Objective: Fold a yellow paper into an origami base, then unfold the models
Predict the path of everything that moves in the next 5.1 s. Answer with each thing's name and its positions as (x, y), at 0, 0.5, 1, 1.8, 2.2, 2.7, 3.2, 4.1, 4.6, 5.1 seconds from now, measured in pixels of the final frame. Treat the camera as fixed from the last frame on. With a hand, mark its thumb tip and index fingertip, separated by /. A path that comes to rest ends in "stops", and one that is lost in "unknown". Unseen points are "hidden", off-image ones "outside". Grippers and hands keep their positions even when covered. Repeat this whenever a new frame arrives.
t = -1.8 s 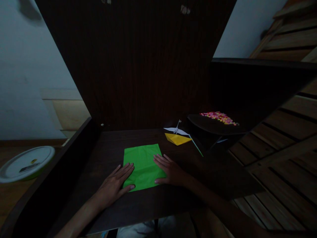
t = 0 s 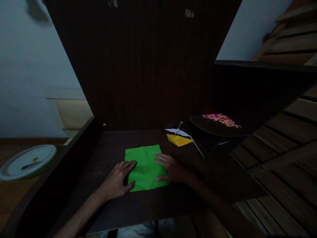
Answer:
green paper sheet: (144, 167) (145, 169) (145, 169) (145, 170) (145, 169) (144, 170) (145, 168) (123, 153) (112, 147) (112, 145)
left hand: (133, 182)/(137, 163) (135, 178)/(137, 164) (134, 179)/(136, 162) (133, 177)/(135, 159) (133, 175)/(135, 158) (146, 182)/(147, 163) (136, 193)/(136, 165) (135, 162)/(131, 149) (123, 144)/(119, 137) (128, 144)/(124, 136)
right hand: (157, 183)/(153, 161) (157, 183)/(154, 160) (157, 178)/(154, 161) (159, 180)/(155, 155) (159, 177)/(156, 153) (144, 187)/(143, 165) (165, 193)/(163, 163) (184, 150)/(181, 144) (188, 141)/(186, 138) (187, 141)/(186, 139)

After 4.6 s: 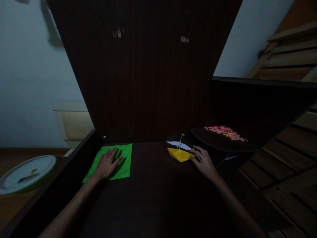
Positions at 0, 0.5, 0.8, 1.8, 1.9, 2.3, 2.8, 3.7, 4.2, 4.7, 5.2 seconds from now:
yellow origami paper: (180, 155) (181, 154) (180, 154) (157, 161) (154, 161) (155, 167) (158, 175) (157, 174) (159, 168) stops
left hand: (122, 158)/(119, 149) (127, 158)/(124, 148) (126, 156)/(123, 147) (152, 166)/(146, 155) (151, 166)/(144, 155) (149, 168)/(146, 158) (153, 171)/(152, 165) (151, 169)/(148, 164) (151, 170)/(149, 169) (153, 175)/(155, 171) (152, 176)/(156, 175)
right hand: (191, 156)/(189, 152) (190, 155)/(188, 153) (189, 155)/(187, 154) (165, 161)/(160, 160) (162, 163)/(159, 161) (161, 168)/(161, 158) (159, 171)/(159, 169) (160, 170)/(160, 167) (162, 169)/(162, 164) (164, 164)/(168, 159) (165, 164)/(168, 160)

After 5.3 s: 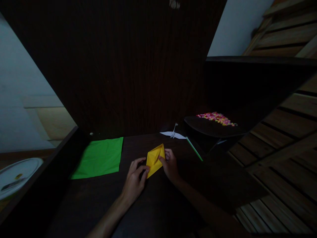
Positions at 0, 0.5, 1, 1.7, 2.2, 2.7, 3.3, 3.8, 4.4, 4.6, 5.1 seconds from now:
yellow origami paper: (156, 159) (157, 158) (157, 157) (160, 164) (155, 170) (153, 175) (147, 167) (150, 167) (148, 167) (146, 166) (147, 164)
left hand: (146, 170)/(151, 169) (149, 173)/(154, 171) (146, 171)/(150, 170) (151, 180)/(157, 177) (144, 169)/(149, 168) (147, 174)/(154, 166) (142, 167)/(142, 157) (145, 170)/(146, 158) (145, 169)/(145, 155) (143, 167)/(141, 154) (143, 166)/(140, 154)
right hand: (159, 156)/(162, 151) (161, 157)/(163, 152) (161, 154)/(164, 151) (161, 156)/(162, 150) (156, 162)/(157, 155) (152, 166)/(153, 158) (153, 163)/(158, 152) (154, 161)/(159, 152) (153, 164)/(156, 156) (154, 163)/(157, 155) (155, 160)/(154, 158)

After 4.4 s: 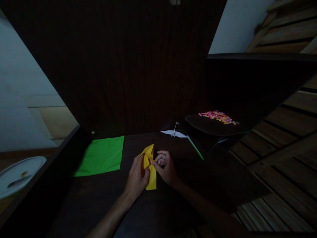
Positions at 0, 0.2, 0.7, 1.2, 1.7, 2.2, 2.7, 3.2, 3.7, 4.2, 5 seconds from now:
yellow origami paper: (149, 165) (148, 164) (148, 162) (154, 161) (155, 162) (155, 159) (157, 155) (152, 148) (152, 162) (151, 162) (153, 165)
left hand: (146, 167)/(146, 154) (144, 165)/(142, 152) (144, 164)/(141, 152) (155, 175)/(154, 162) (153, 175)/(151, 171) (149, 174)/(152, 176) (144, 169)/(147, 168) (128, 157)/(130, 159) (140, 160)/(133, 154) (135, 159)/(130, 155) (141, 165)/(138, 162)
right hand: (154, 162)/(157, 154) (155, 161)/(158, 154) (156, 158)/(155, 156) (157, 154)/(158, 163) (159, 156)/(161, 163) (159, 154)/(162, 163) (161, 153)/(162, 159) (163, 151)/(163, 157) (160, 155)/(161, 160) (161, 154)/(161, 159) (162, 156)/(158, 155)

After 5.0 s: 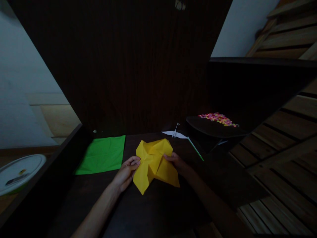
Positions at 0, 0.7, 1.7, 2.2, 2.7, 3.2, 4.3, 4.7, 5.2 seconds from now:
yellow origami paper: (154, 165) (156, 168) (156, 163) (157, 166) (154, 165) (156, 165) (155, 166) (156, 168) (140, 163)
left hand: (142, 164)/(139, 161) (147, 166)/(145, 161) (130, 160)/(132, 156) (149, 158)/(147, 149) (152, 163)/(142, 149) (148, 160)/(140, 149) (135, 159)/(129, 147) (133, 159)/(130, 152) (126, 177)/(135, 172)
right hand: (163, 156)/(159, 155) (160, 159)/(155, 155) (172, 159)/(173, 157) (163, 152)/(163, 141) (158, 161)/(162, 150) (167, 156)/(171, 146) (176, 160)/(177, 148) (178, 158)/(181, 147) (179, 145)/(179, 143)

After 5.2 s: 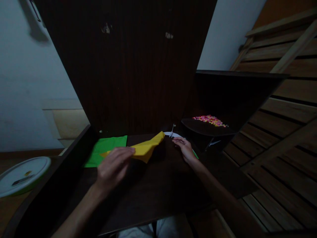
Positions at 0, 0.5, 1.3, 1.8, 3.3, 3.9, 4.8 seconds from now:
yellow origami paper: (140, 149) (149, 159) (157, 167) (157, 167) (157, 166) (156, 168) (152, 163)
right hand: (173, 141)/(174, 140) (177, 144)/(174, 143) (155, 155)/(155, 146) (157, 160)/(154, 151) (168, 163)/(169, 153) (171, 158)/(172, 152) (169, 156)/(167, 151)

